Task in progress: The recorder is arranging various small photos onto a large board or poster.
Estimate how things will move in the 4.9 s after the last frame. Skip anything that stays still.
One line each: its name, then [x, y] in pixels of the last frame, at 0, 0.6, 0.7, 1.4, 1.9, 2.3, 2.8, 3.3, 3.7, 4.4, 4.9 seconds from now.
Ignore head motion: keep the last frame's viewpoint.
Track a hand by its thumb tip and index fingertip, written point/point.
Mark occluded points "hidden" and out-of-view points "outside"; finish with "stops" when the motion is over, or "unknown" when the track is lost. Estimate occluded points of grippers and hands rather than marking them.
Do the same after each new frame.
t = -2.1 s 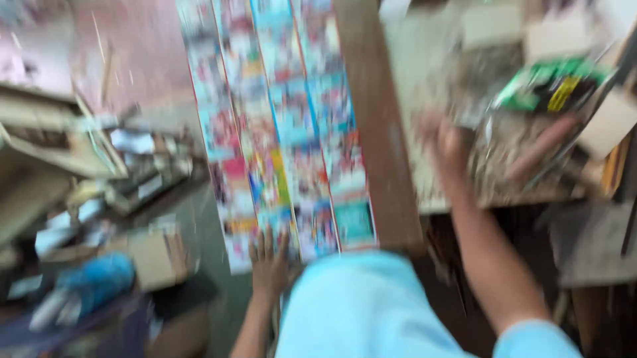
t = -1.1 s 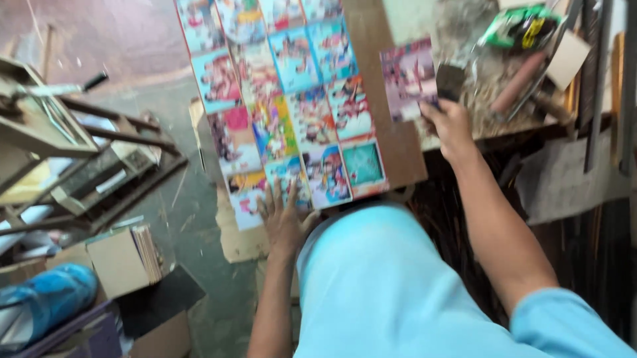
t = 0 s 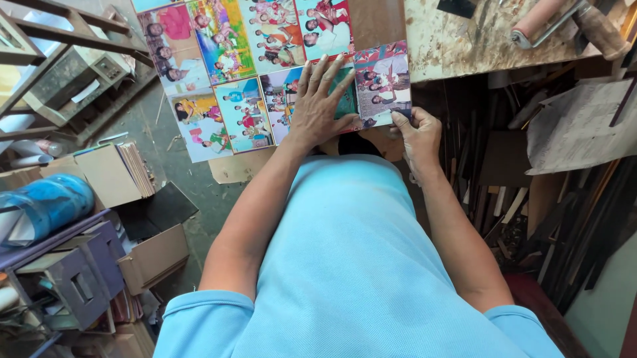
left hand: [358, 120]/[353, 70] [360, 119]/[358, 72] [360, 118]/[359, 71] [362, 118]/[358, 70] [361, 118]/[359, 69] [365, 122]/[357, 61] [368, 127]/[353, 50] [366, 128]/[351, 50] [368, 128]/[354, 48] stops
right hand: [393, 113]/[392, 115] [393, 111]/[393, 113] [392, 111]/[393, 114] [389, 109]/[391, 111] [390, 108]/[393, 108] [389, 111]/[414, 102] [399, 104]/[412, 104] [397, 46]/[407, 52] [401, 103]/[417, 109] [456, 33]/[450, 49] outside

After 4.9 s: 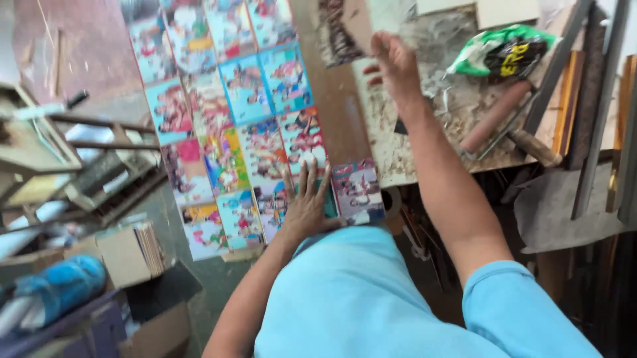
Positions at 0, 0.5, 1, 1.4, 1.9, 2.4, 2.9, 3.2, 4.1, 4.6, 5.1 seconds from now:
black-and-white crowd photo: [343, 30] [356, 118] [356, 138] [351, 135] stops
left hand: [347, 227]/[324, 166] [335, 202]/[326, 172] [328, 170]/[323, 146] [335, 173]/[327, 146] [337, 175]/[328, 146] [337, 175]/[329, 147] [337, 174]/[328, 148] [338, 175]/[328, 147] [336, 145]/[320, 113] [330, 127]/[318, 98] [324, 119]/[321, 99]
right hand: [376, 44]/[374, 36] [370, 136]/[372, 139] [362, 161]/[366, 163] [360, 158]/[366, 160] [360, 157]/[366, 159] [361, 160]/[373, 160] [360, 161]/[378, 163] [361, 163]/[379, 163] [367, 149]/[384, 147] [357, 97]/[372, 100] outside/[378, 2]

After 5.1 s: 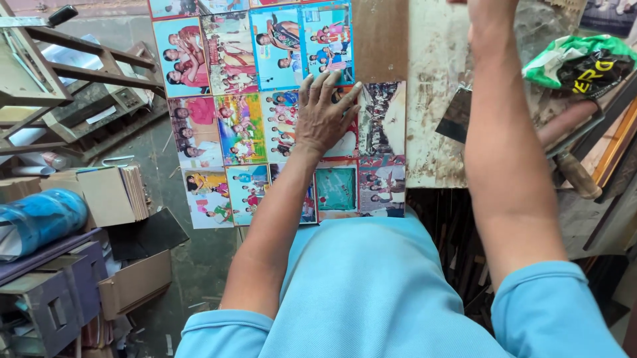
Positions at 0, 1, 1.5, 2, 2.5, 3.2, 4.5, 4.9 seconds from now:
left hand: [358, 107]/[359, 84] [348, 76]/[345, 58] [349, 74]/[348, 52] [353, 74]/[349, 48] stops
right hand: outside [388, 62]/[390, 63] [386, 66]/[389, 68] [386, 63]/[389, 65] [384, 62]/[389, 65] stops

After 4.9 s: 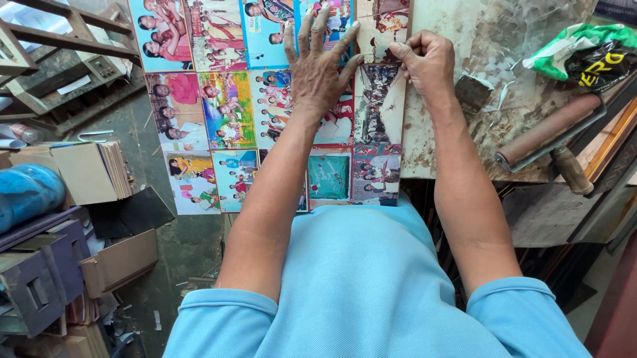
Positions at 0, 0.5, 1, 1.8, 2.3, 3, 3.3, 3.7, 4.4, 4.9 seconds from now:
left hand: [362, 60]/[357, 26] [349, 50]/[347, 19] [354, 53]/[352, 22] [357, 54]/[354, 28] [361, 58]/[360, 26] [368, 65]/[359, 27] [369, 65]/[360, 27] [370, 62]/[362, 22] [372, 38]/outside [370, 24]/outside
right hand: [392, 45]/[401, 51] [396, 44]/[401, 45] [392, 46]/[398, 49] [390, 46]/[397, 51] [393, 48]/[401, 55] [390, 52]/[406, 54] [391, 55]/[406, 57] [392, 54]/[407, 57] outside/[431, 5] outside

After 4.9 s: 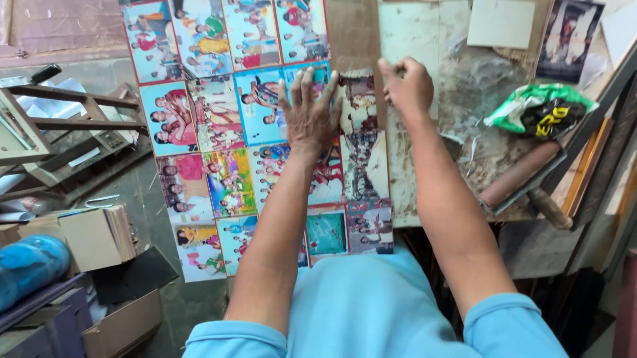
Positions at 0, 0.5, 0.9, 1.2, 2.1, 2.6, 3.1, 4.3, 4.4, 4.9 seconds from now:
white-bordered sepia group photo: hidden [379, 15] [365, 43] [363, 43] [353, 49] stops
left hand: [339, 101]/[334, 73] [340, 99]/[336, 71] [341, 96]/[336, 69] [339, 91]/[326, 62] [335, 86]/[333, 60] [336, 87]/[330, 59] [334, 85]/[337, 62] [334, 86]/[333, 59] stops
right hand: [383, 63]/[391, 76] [431, 3]/[425, 12] [392, 35]/[399, 40] [383, 52]/[384, 55] [372, 59]/[375, 62] [373, 59]/[375, 63] [367, 63]/[374, 64] [365, 65]/[388, 59] [358, 56]/[387, 40] unknown

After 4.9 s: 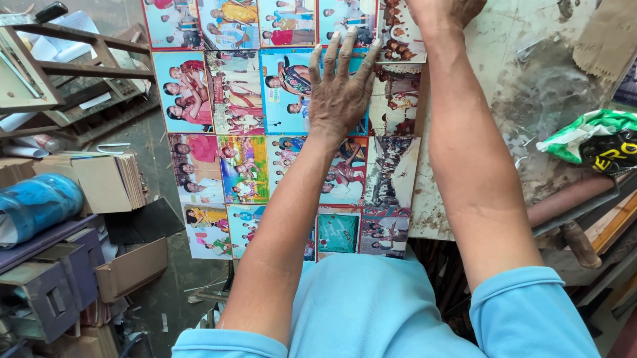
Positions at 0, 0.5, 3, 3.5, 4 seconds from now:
left hand: [373, 74]/[378, 41] [371, 72]/[364, 32] [378, 75]/[386, 46] stops

